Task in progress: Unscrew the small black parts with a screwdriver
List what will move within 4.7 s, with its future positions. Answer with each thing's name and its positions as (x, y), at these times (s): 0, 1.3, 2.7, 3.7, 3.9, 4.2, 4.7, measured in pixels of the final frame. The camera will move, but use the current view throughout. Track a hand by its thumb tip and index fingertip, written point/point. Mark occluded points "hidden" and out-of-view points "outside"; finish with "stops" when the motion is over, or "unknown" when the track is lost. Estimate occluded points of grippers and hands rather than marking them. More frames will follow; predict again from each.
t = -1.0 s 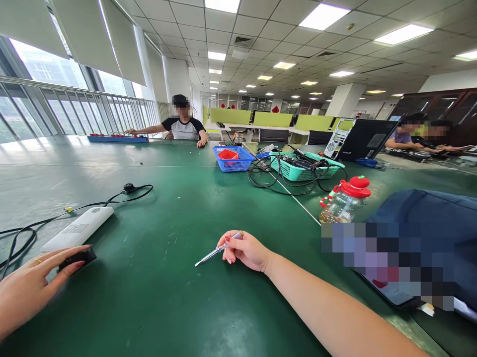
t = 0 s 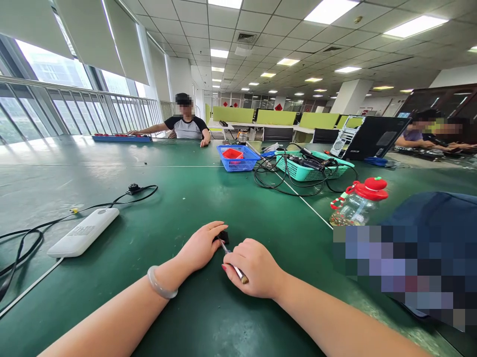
slim screwdriver: (235, 264) (236, 255) (247, 237) (241, 254) (237, 263) (244, 251) (245, 243)
right hand: (227, 264)/(229, 268) (232, 253)/(233, 260) (243, 227)/(245, 240) (233, 250)/(240, 264) (229, 258)/(232, 269) (238, 245)/(238, 258) (241, 236)/(240, 250)

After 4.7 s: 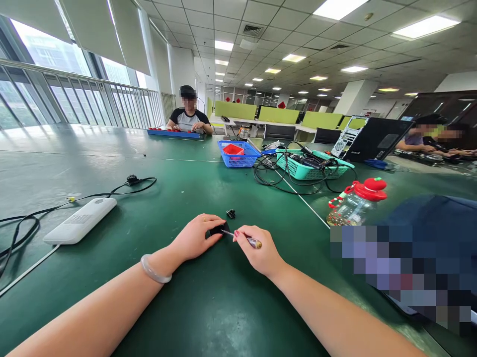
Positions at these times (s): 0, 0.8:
slim screwdriver: (241, 238) (251, 224)
right hand: (238, 231)/(236, 244) (250, 216)/(245, 228)

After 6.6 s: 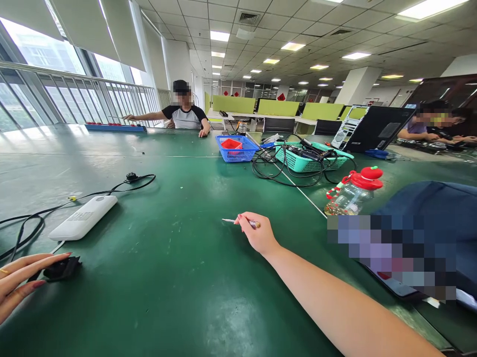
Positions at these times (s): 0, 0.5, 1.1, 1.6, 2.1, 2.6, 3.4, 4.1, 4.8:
slim screwdriver: (241, 222) (240, 223) (239, 221) (237, 236) (237, 245) (238, 239) (245, 229) (239, 238) (249, 218)
black plastic housing: hidden hidden (189, 231) (221, 223) stops
right hand: (239, 215)/(235, 226) (239, 216)/(235, 227) (234, 222)/(234, 229) (228, 235)/(232, 244) (227, 242)/(233, 251) (228, 234)/(233, 244) (239, 224)/(240, 237) (230, 232)/(233, 244) (246, 208)/(244, 223)

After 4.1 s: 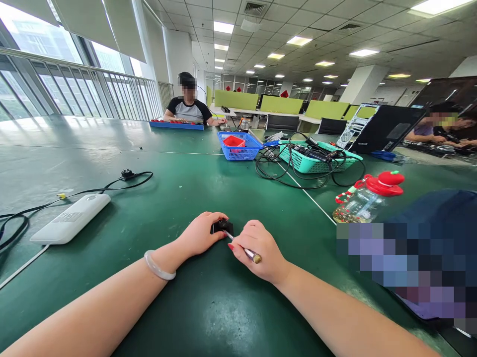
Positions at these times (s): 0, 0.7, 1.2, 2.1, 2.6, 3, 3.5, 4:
slim screwdriver: (244, 248) (254, 225) (255, 227) (245, 240) (251, 230) (259, 216) (252, 211) (255, 212)
small black insert with metal contacts: hidden (237, 204) (237, 204) (237, 204) (237, 204) (237, 204) (236, 205) (227, 234)
left hand: (224, 232)/(228, 220) (224, 234)/(228, 220) (225, 236)/(228, 218) (225, 237)/(228, 218) (226, 234)/(229, 219) (221, 219)/(225, 204) (226, 232)/(232, 217) (222, 228)/(221, 213)
right hand: (233, 241)/(237, 254) (252, 213)/(248, 230) (251, 215)/(249, 232) (239, 234)/(240, 250) (246, 223)/(243, 238) (257, 211)/(250, 218) (249, 209)/(242, 207) (261, 205)/(250, 211)

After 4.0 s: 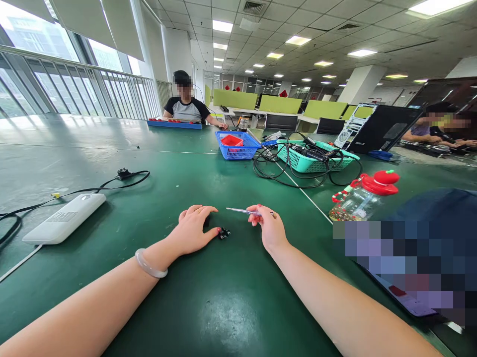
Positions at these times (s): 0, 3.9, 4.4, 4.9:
right hand: (258, 205)/(247, 211) (252, 207)/(243, 214) (251, 207)/(242, 214) (247, 210)/(239, 215)

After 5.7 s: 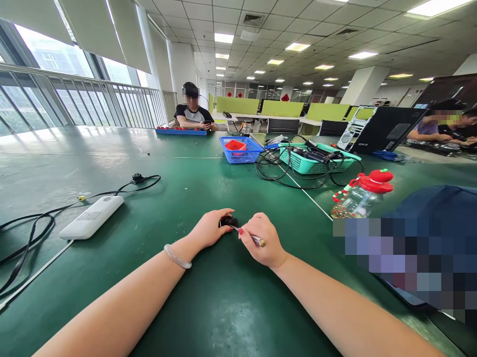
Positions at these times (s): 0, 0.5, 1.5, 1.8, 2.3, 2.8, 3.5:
slim screwdriver: (247, 235) (239, 248) (259, 218) (255, 222) (256, 222) (248, 237) (255, 223)
right hand: (241, 229)/(242, 241) (229, 242)/(236, 248) (255, 205)/(255, 223) (249, 209)/(250, 227) (251, 208)/(251, 226) (238, 229)/(246, 245) (248, 213)/(247, 228)

